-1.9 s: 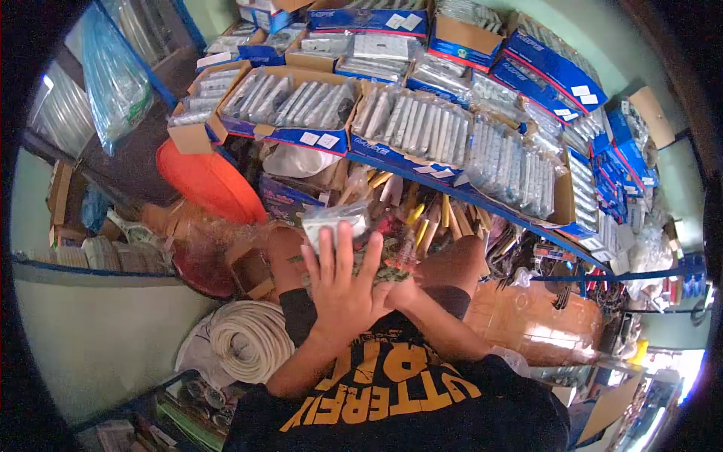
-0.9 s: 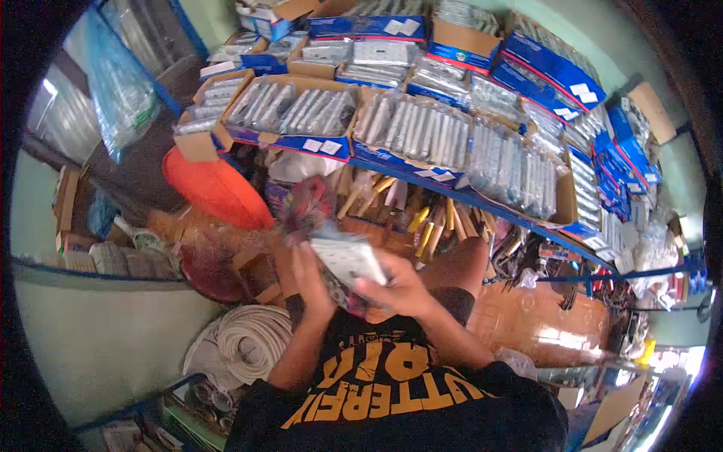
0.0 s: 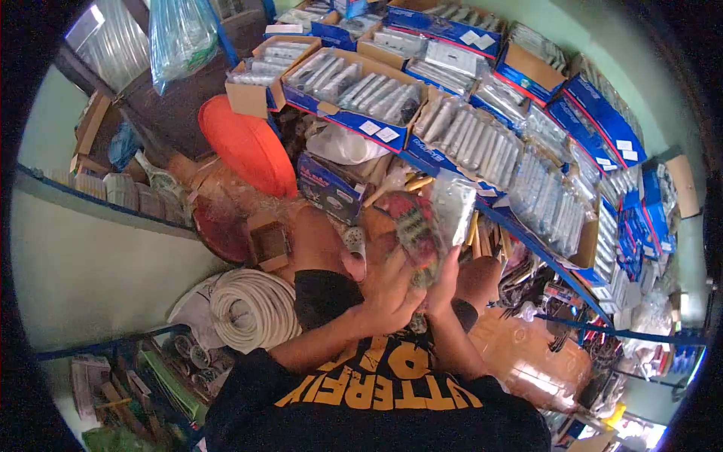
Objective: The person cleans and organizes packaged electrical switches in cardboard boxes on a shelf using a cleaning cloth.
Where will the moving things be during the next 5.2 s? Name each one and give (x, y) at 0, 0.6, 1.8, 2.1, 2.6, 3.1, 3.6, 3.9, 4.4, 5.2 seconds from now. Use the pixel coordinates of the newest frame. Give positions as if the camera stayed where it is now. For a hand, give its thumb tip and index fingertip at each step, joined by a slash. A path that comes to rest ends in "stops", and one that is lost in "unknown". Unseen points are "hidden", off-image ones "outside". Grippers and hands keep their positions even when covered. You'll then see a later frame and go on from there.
patterned red and green cleaning cloth: (416, 235) (402, 248) (344, 273) (342, 274) (339, 270) (343, 275) (356, 265) (379, 263) (388, 273) (407, 267)
white switch in clear wrapper: (453, 210) (440, 206) (418, 2) (435, 13) hidden hidden hidden hidden hidden hidden
left hand: (423, 285)/(425, 249) (408, 288)/(414, 274) (335, 248)/(349, 248) (335, 248)/(348, 249) (333, 247)/(347, 249) (335, 247)/(348, 251) (338, 260)/(351, 257) (383, 246)/(393, 249) (389, 265)/(392, 269) (415, 253)/(418, 258)
right hand: (456, 246)/(435, 222) (440, 245)/(437, 207) outside (431, 2)/(437, 4) outside outside (413, 309)/(411, 307) (496, 302)/(495, 296) (599, 224)/(600, 219) (600, 192)/(600, 190)

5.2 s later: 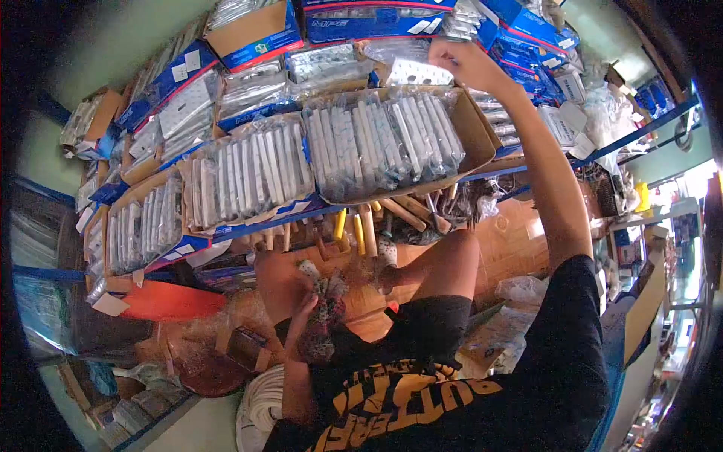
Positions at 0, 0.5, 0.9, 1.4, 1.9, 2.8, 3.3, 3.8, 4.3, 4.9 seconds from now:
patterned red and green cleaning cloth: (321, 311) (319, 312) (342, 327) (329, 333) (366, 285) (361, 354) (371, 282) (376, 339) (342, 329) (325, 325)
white switch in clear wrapper: (418, 75) (500, 126) (431, 270) (418, 273) (365, 338) (359, 320) (393, 327) (386, 288) (417, 61) (413, 74)
left hand: (315, 295)/(325, 292) (305, 302)/(316, 297) (322, 311)/(309, 282) (314, 340)/(292, 307) (362, 311)/(344, 266) (331, 336)/(337, 307) (375, 348)/(370, 296) (367, 319)/(348, 305) (343, 310)/(334, 300) (311, 310)/(309, 305)
right hand: (435, 63)/(435, 61) (522, 122)/(512, 117) (443, 267)/(443, 251) (429, 274)/(429, 253) (383, 336)/(350, 322) (379, 317)/(374, 289) (369, 328)/(380, 271) (395, 298)/(395, 280) (447, 61)/(441, 43) (422, 77)/(418, 62)

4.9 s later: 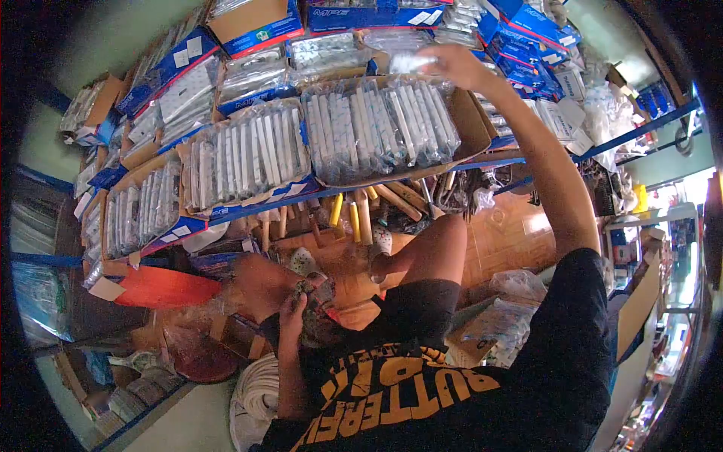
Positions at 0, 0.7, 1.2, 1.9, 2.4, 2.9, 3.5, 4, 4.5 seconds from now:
patterned red and green cleaning cloth: (319, 310) (314, 306) (315, 307) (313, 308) (306, 301) (394, 277) (280, 249) (365, 324) (325, 77)
white switch in clear wrapper: hidden hidden hidden hidden (514, 75) (449, 159) (347, 283) (359, 272) (553, 169)
left hand: (304, 294)/(303, 290) (301, 294)/(302, 293) (300, 294)/(303, 294) (302, 297)/(299, 295) (295, 300)/(294, 291) (401, 316)/(381, 273) (340, 285)/(301, 252) (365, 308)/(350, 286) (381, 5)/outside
right hand: (420, 66)/(417, 52) (414, 72)/(415, 66) (416, 62)/(416, 57) (415, 57)/(417, 51) (515, 80)/(513, 68) (398, 284)/(371, 268) (357, 324)/(344, 272) (383, 268)/(370, 248) (567, 175)/(561, 159)

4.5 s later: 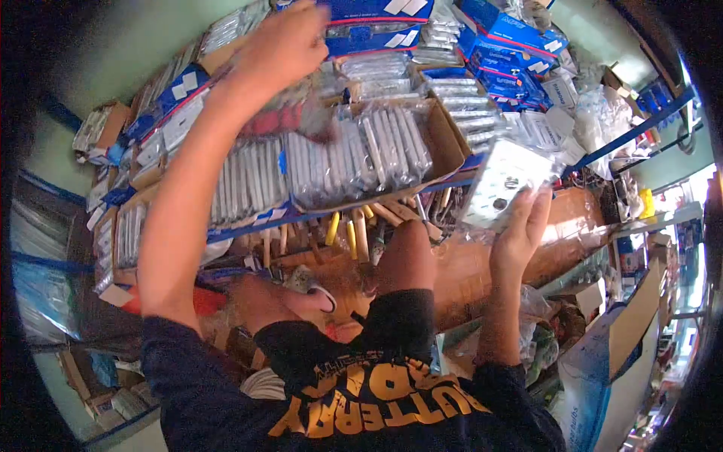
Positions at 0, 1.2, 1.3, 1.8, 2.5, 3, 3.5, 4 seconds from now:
patterned red and green cleaning cloth: (288, 116) (327, 76) (322, 78) (308, 85) (323, 271) (304, 279) (323, 317) (333, 313)
white switch in clear wrapper: (506, 186) (376, 80) (370, 85) (375, 90) (375, 90) hidden hidden hidden
white switch in clear wrapper: hidden (382, 36) (381, 37) (366, 39) (394, 246) (329, 312) (335, 279) (332, 263)
left hand: (332, 43)/(327, 38) (365, 28)/(361, 25) (363, 28)/(358, 25) (345, 31)/(343, 31) (314, 242)/(299, 215) (314, 292)/(291, 244) (331, 321)/(315, 289) (336, 317)/(320, 304)
right hand: (530, 190)/(527, 174) (381, 83)/(381, 76) (380, 91)/(379, 85) (386, 98)/(386, 94) (403, 252)/(391, 232) (331, 363)/(321, 288) (355, 267)/(329, 250) (346, 257)/(344, 243)

